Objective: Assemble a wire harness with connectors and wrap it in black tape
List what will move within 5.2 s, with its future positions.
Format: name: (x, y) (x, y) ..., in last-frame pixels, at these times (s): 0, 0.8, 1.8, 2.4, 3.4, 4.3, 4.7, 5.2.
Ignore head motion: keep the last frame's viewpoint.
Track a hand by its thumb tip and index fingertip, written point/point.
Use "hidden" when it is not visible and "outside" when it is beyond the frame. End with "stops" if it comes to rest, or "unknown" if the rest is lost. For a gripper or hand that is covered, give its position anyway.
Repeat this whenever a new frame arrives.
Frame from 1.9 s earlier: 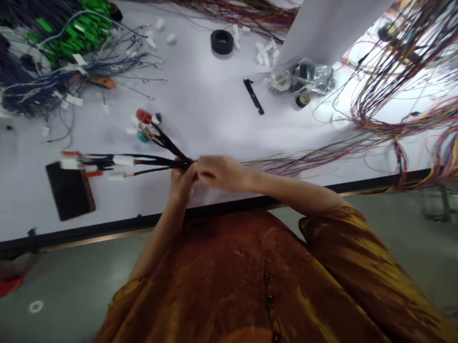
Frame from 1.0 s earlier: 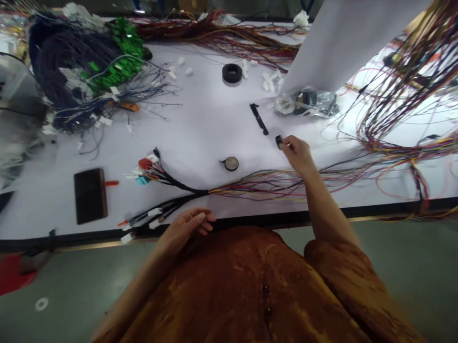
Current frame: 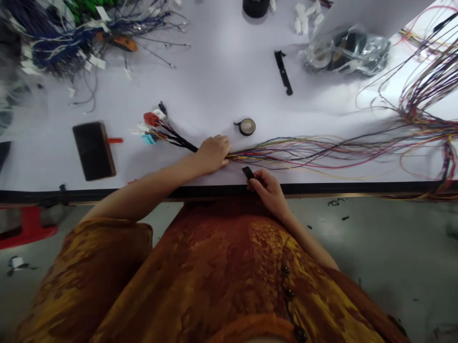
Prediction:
wire harness with black-taped branches: (229, 156) (232, 156) (233, 157) (235, 156) (240, 156) (256, 163) (254, 157) (271, 163)
small black tape roll: (248, 174) (236, 160) (233, 155) (226, 141) (245, 147) (297, 149) (334, 151) (308, 151)
left hand: (227, 162)/(225, 155) (226, 159)/(230, 152) (229, 159)/(232, 160) (228, 158)/(226, 161) (242, 160)/(233, 172) (255, 168)/(249, 175) (247, 162)/(248, 156) (274, 163)/(262, 173)
right hand: (250, 179)/(252, 183) (240, 176)/(241, 177) (237, 174)/(235, 172) (242, 172)/(243, 171) (238, 165)/(237, 164) unknown

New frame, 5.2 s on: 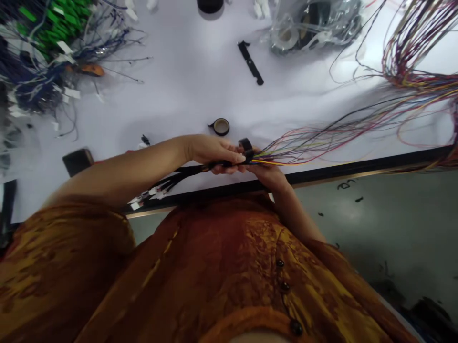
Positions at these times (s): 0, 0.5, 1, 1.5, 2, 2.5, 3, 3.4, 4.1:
wire harness with black-taped branches: (247, 160) (242, 151) (255, 152) (254, 154) (251, 151) (267, 152) (257, 153) (269, 148) (265, 135)
small black tape roll: (246, 149) (255, 133) (260, 136) (258, 138) (276, 125) (275, 140) (274, 138) (277, 149) hidden
left hand: (244, 161)/(238, 172) (236, 156)/(240, 154) (272, 156)/(259, 165) (272, 154)/(260, 166) (255, 155)/(258, 151) (282, 151)/(275, 165) (270, 153)/(266, 162) (277, 150)/(269, 162) (272, 145)/(269, 148)
right hand: (247, 167)/(243, 161) (275, 150)/(266, 142) (273, 150)/(267, 145) (267, 149)/(265, 135) (294, 144)/(281, 135) (279, 153)/(272, 151) (288, 145)/(278, 140) (279, 151)/(269, 143) (274, 148)/(272, 156)

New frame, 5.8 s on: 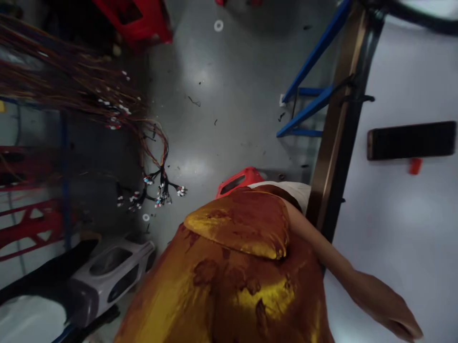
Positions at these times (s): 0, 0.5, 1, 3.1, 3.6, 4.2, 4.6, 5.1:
multicolored wire bundle with blue connectors: hidden hidden hidden hidden hidden (368, 316) (380, 296) (386, 289)
flat black cutter blade: outside outside outside outside outside outside outside (438, 341)
black wire bunch with metal terminals: hidden hidden hidden hidden hidden (396, 241) (393, 222) (396, 215)
left hand: outside/(389, 330) (376, 307)/(357, 301) (359, 329)/(340, 309) (356, 319)/(336, 299) outside/(345, 339) (374, 327)/outside (384, 292)/(377, 277) (388, 281)/(381, 270)

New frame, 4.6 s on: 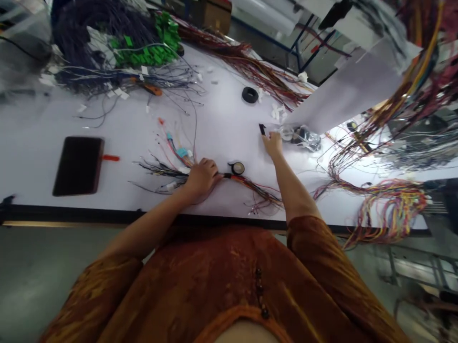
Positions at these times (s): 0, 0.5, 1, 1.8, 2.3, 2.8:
multicolored wire bundle with blue connectors: (228, 176) (223, 172) (223, 170) (222, 170) (217, 176) (219, 183)
flat black cutter blade: (264, 132) (240, 157) (231, 167) (263, 157) (272, 158) (272, 158)
black wire bunch with metal terminals: (165, 171) (156, 172) (157, 175) (157, 177) (154, 178) (157, 176)
left hand: (222, 176)/(217, 175) (215, 173)/(212, 171) (216, 168)/(213, 170) (215, 165)/(211, 169) (214, 178)/(210, 175) (211, 181)/(209, 185)
right hand: (265, 138)/(266, 137) (241, 158)/(237, 159) (232, 169)/(231, 171) (259, 159)/(258, 154) (219, 172)/(215, 174) (227, 181)/(223, 184)

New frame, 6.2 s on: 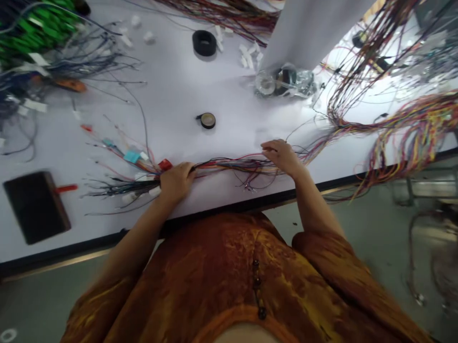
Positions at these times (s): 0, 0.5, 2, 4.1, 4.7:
multicolored wire bundle with blue connectors: (202, 169) (193, 155) (192, 150) (188, 92) (183, 96)
black wire bunch with metal terminals: (122, 187) (115, 189) hidden (120, 119) (126, 115)
left hand: (195, 170)/(193, 168) (184, 153)/(182, 156) unknown
right hand: (263, 153)/(260, 148) (305, 153)/(305, 146) (215, 158)/(213, 155) unknown

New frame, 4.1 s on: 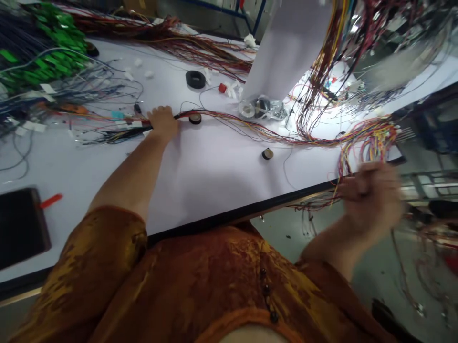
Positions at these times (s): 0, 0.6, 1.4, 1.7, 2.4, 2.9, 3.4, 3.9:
multicolored wire bundle with blue connectors: (182, 114) (179, 118) (192, 115) (192, 114) (184, 113) (179, 112) stops
red wires with white connector: hidden (219, 190) (207, 198) stops
black wire bunch with metal terminals: (118, 136) (124, 133) (124, 133) (124, 133) (212, 152) (192, 161) (204, 168) (200, 164)
left hand: (187, 117)/(171, 111) (170, 198)/(173, 203) (189, 143)/(186, 128) (192, 136)/(192, 124) unknown

